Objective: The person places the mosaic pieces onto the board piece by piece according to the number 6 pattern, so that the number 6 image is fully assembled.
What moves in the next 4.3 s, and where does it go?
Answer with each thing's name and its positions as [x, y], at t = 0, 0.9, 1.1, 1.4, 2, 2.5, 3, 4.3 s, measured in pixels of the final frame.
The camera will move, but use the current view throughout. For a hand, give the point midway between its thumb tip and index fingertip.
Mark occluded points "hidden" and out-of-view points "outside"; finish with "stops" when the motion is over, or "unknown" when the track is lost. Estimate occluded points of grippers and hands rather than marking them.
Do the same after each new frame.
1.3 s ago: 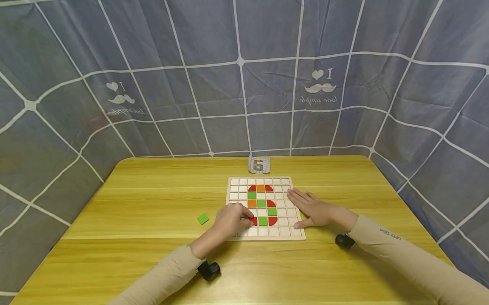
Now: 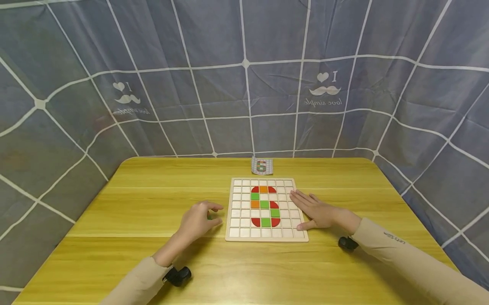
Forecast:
green square mosaic tile: hidden [206, 218] [206, 217] [206, 218] [207, 217] [219, 211] [238, 206] [255, 212]
left hand: [220, 216] [202, 220] [202, 220] [202, 219] [204, 217] [216, 212] [236, 209] [252, 212]

